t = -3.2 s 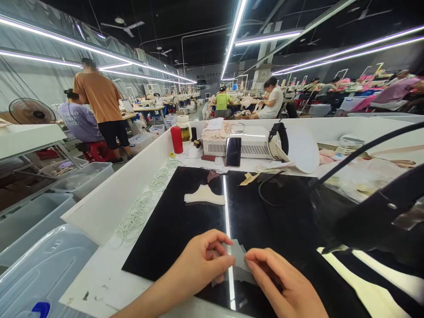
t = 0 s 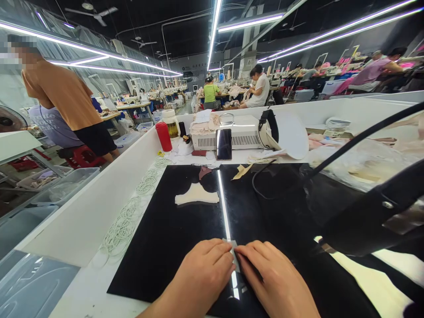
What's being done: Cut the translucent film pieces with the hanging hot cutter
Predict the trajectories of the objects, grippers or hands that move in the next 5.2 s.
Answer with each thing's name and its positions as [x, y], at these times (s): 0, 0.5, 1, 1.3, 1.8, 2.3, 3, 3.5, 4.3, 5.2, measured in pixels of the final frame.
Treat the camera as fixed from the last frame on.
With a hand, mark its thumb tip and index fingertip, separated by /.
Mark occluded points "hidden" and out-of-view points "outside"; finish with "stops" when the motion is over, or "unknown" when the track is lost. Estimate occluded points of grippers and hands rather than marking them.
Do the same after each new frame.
translucent gray film piece: [234, 256] [239, 260] stops
black corded hot cutter: [384, 212] [384, 212] [374, 192] [288, 196] [266, 189] [266, 187] [260, 191] [253, 189] [341, 213] [394, 230]

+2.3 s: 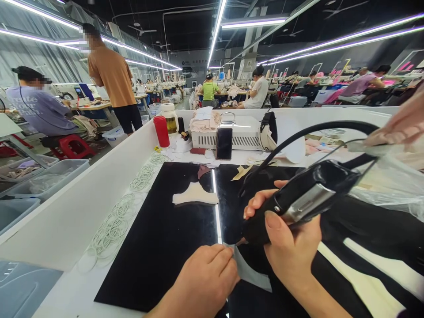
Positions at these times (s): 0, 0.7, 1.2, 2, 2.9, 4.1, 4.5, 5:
translucent gray film piece: [241, 264] [240, 265] [240, 264] [239, 264] [242, 262] [230, 250] [229, 249] [243, 263]
black corded hot cutter: [299, 197] [288, 200] [279, 197] [353, 221] [357, 228] [348, 230] [359, 243] [368, 237]
left hand: [240, 270]/[235, 267] [237, 268]/[236, 266] [238, 271]/[235, 265] [230, 269]/[233, 266] [238, 273]/[240, 269] [266, 295]/[265, 283] [264, 295]/[264, 283] [241, 280]/[247, 270]
right hand: [264, 206]/[280, 188] [257, 205]/[270, 187] [250, 201]/[264, 186] [312, 225]/[323, 203] [324, 233]/[329, 214] [304, 232]/[324, 216] [334, 253]/[336, 226] [325, 249]/[337, 219]

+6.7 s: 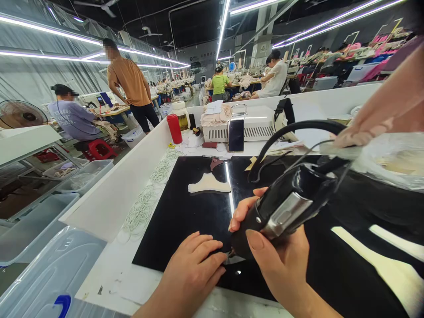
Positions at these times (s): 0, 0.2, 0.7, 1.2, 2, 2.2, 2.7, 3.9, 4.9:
translucent gray film piece: [234, 257] [234, 258] [237, 261] [231, 260] [245, 250] [246, 249] [250, 251] [253, 249] [256, 251]
black corded hot cutter: [284, 206] [283, 207] [280, 206] [285, 210] [323, 193] [321, 192] [303, 194] [338, 201] [306, 196]
left hand: [223, 264]/[227, 257] [221, 269]/[226, 261] [223, 270]/[227, 262] [217, 263]/[223, 259] [220, 254]/[230, 249] [229, 256]/[239, 238] [240, 275]/[247, 240] [245, 287]/[253, 255] [247, 288]/[255, 263]
right hand: [243, 220]/[257, 200] [241, 222]/[255, 202] [242, 222]/[255, 202] [249, 229]/[257, 202] [276, 206]/[288, 188] [277, 201]/[289, 185] [268, 205]/[278, 189] [291, 211]/[302, 192] [268, 204]/[279, 189]

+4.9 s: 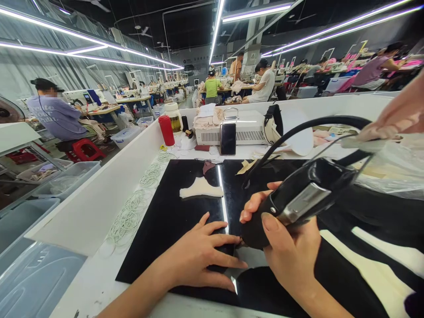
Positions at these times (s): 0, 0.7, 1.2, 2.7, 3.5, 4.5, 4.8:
translucent gray film piece: [249, 256] [245, 255] [240, 263] [231, 247] [232, 255] [235, 257] [235, 257]
black corded hot cutter: [298, 200] [324, 189] [301, 213] [343, 208] [308, 206] [326, 224] [323, 228]
left hand: [240, 297]/[248, 269] [238, 295]/[242, 259] [238, 294]/[245, 252] [203, 229]/[212, 235] [245, 310]/[245, 247] [251, 306]/[248, 250] [252, 307]/[248, 249]
right hand: [261, 209]/[272, 192] [280, 199]/[294, 182] [262, 228]/[268, 200] [296, 215]/[308, 194] [267, 216]/[279, 209] [275, 236]/[284, 210] [273, 239]/[281, 215]

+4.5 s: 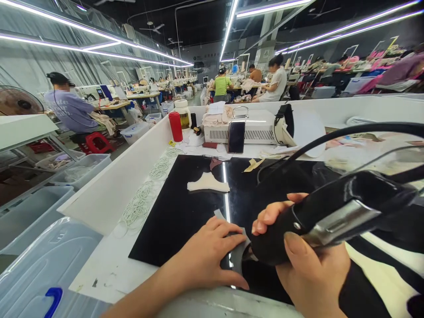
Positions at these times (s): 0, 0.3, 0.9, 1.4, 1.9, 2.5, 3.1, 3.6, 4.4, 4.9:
translucent gray film piece: [238, 247] [239, 248] [239, 251] [242, 237] [245, 248] [244, 249] [245, 249] [249, 243] [245, 247] [244, 247]
black corded hot cutter: [331, 215] [328, 218] [338, 232] [361, 222] [355, 206] [331, 217] [331, 217] [345, 206] [341, 228] [342, 237]
left hand: [252, 292]/[251, 242] [253, 293]/[252, 241] [252, 289]/[251, 247] [232, 242]/[239, 246] [237, 255]/[243, 255] [239, 264]/[246, 256] [239, 262]/[245, 257] [239, 272]/[248, 260] [238, 281]/[249, 263] [239, 287]/[252, 263]
right hand: [281, 224]/[291, 202] [278, 227]/[288, 206] [284, 240]/[292, 217] [308, 228]/[317, 208] [298, 210]/[315, 194] [282, 229]/[298, 204] [281, 225]/[296, 203] [292, 214]/[307, 196] [289, 237]/[299, 210] [287, 249]/[293, 216]

